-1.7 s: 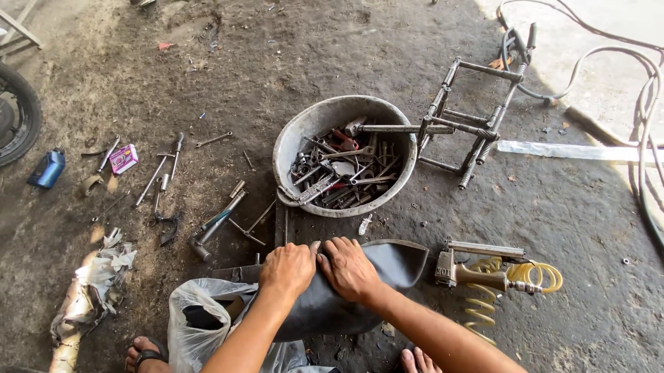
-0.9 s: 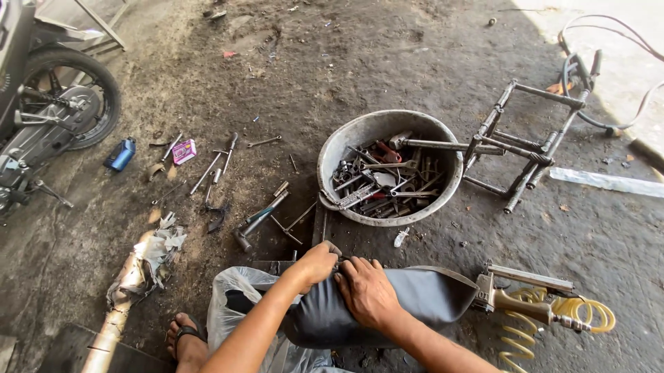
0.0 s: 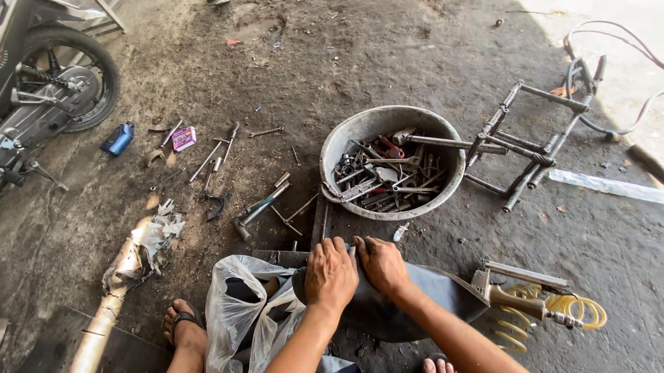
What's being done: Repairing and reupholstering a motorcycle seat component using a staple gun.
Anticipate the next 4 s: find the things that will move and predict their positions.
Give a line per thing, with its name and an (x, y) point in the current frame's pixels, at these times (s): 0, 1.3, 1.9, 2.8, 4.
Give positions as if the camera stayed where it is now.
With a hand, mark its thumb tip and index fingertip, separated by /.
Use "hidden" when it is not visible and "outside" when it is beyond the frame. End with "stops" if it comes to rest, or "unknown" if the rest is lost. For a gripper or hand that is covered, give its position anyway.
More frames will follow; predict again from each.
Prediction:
motorcycle seat with black vinyl cover: (386, 300) (379, 302) (367, 296) (362, 309) (366, 259)
left hand: (352, 247)/(339, 250) (361, 270)/(353, 248) (364, 263)/(338, 259) (353, 320)/(336, 275) (389, 315)/(395, 293)
right hand: (358, 241)/(362, 245) (363, 252)/(371, 253) (369, 249)/(376, 253) (361, 268)/(370, 272) (406, 280)/(416, 278)

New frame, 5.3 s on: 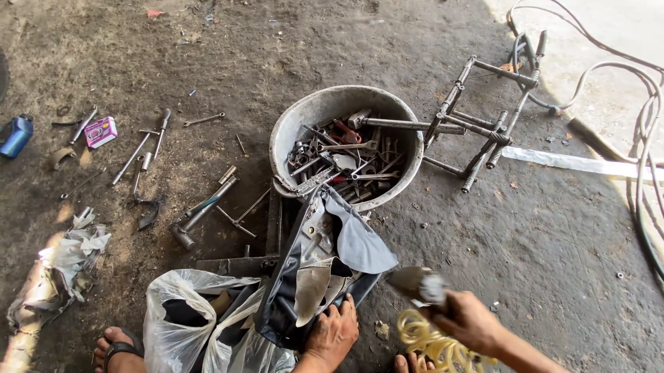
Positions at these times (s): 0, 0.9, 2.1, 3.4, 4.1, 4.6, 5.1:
pneumatic staple gun with yellow coiled hose: (427, 292) (376, 292) (360, 305) (371, 299) (379, 301) (352, 308) (423, 308)
left hand: (344, 318)/(346, 295) (347, 322)/(347, 298) (339, 324)/(339, 317) (333, 320)/(335, 313) (323, 328)/(322, 317) stops
right hand: (426, 313)/(427, 310) (375, 299)/(383, 297) (363, 317)/(371, 315) (368, 310)/(372, 303) (374, 311)/(381, 314) (348, 323)/(351, 321) (425, 322)/(429, 304)

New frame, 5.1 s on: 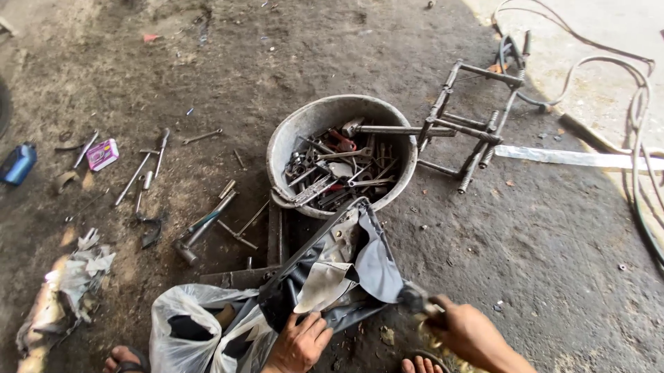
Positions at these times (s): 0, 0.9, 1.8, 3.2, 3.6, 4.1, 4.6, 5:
motorcycle seat with black vinyl cover: (332, 271) (335, 268) (367, 304) (387, 299) (382, 295) (385, 288) (392, 297) (392, 292)
pneumatic staple gun with yellow coiled hose: (427, 311) (499, 313) stops
left hand: (328, 336)/(327, 326) (315, 332)/(315, 325) (381, 336)/(368, 290) (329, 273)/(331, 276) (371, 306)/(341, 262) (382, 284)/(352, 246) (373, 302)/(337, 264) (340, 303)/(349, 263)
right hand: (430, 325)/(433, 306) (344, 336)/(331, 315) (408, 322)/(407, 313) (345, 277)/(349, 266) (355, 256)/(358, 247) (358, 238)/(361, 235) (344, 255)/(356, 254) (353, 231)/(358, 230)

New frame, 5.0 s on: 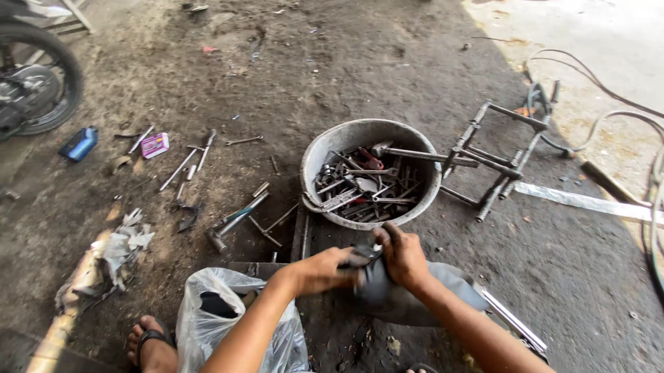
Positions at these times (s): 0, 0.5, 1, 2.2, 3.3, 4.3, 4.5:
motorcycle seat with black vinyl cover: (407, 290) (411, 290) (402, 286) (356, 251) (351, 246) stops
pneumatic staple gun with yellow coiled hose: (510, 323) (510, 323) (510, 323) (487, 305) (414, 293) (400, 302) (396, 305)
left hand: (360, 292)/(369, 261) (370, 344)/(378, 269) (399, 332)/(411, 313) (365, 330)/(371, 308) (365, 333)/(368, 311) (355, 334)/(358, 312) (357, 332)/(358, 312)
right hand: (376, 231)/(380, 231) (387, 232)/(387, 237) (437, 282)/(425, 278) (483, 318)/(495, 310) (407, 296)/(417, 306) (402, 311)/(411, 315) (400, 317)/(407, 318)

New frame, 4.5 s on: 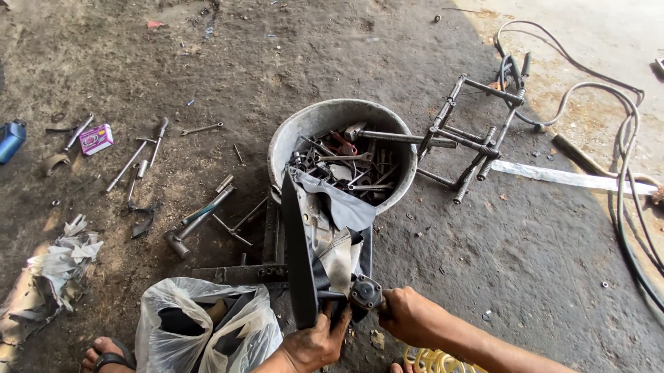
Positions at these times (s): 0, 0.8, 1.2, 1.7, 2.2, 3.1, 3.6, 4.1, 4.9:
motorcycle seat with black vinyl cover: (328, 247) (330, 250) (333, 247) (332, 252) (332, 245) (330, 249) (327, 243) (306, 261) (308, 260)
pneumatic staple gun with yellow coiled hose: (378, 300) (393, 310) (386, 313) (395, 323) (384, 319) (376, 317) (363, 315) (401, 309) (449, 302)
left hand: (339, 335)/(339, 313) (357, 332)/(356, 308) (349, 331)/(353, 311) (356, 339)/(357, 315) (352, 338)/(352, 319) (345, 355)/(344, 342) (340, 337)/(336, 328) (328, 349)/(329, 334) (286, 295)/(255, 281)
right hand: (383, 318)/(390, 318) (395, 322)/(403, 324) (392, 331)/(400, 327) (399, 344)/(403, 336) (391, 339)/(398, 333) (383, 338)/(386, 327) (371, 335)/(375, 329) unknown

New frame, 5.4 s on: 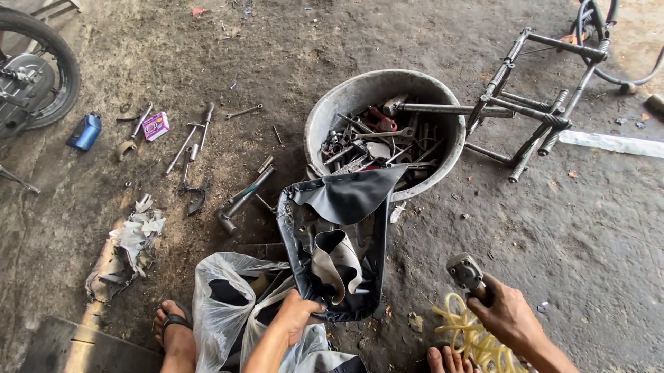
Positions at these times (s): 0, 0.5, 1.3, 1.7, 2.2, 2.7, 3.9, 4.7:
motorcycle seat with black vinyl cover: (336, 245) (351, 231) (390, 302) (381, 295) (373, 303) (383, 308) (429, 298) (354, 236)
pneumatic staple gun with yellow coiled hose: (475, 284) (477, 276) (510, 302) (510, 302) (510, 302) (510, 302) (510, 302) (503, 287)
left hand: (323, 308)/(326, 300) (346, 283)/(357, 285) (352, 290)/(373, 292) (378, 286)/(354, 249) (367, 249)/(366, 249) (406, 296)/(395, 265) (417, 360)/(418, 359) (398, 298)/(397, 298)
right hand: (468, 299)/(475, 284) (471, 291)/(473, 264) (406, 278)/(404, 272) (383, 264)/(380, 243) (381, 255)/(379, 243) (402, 285)/(399, 255) (428, 331)/(404, 325) (486, 299)/(499, 272)

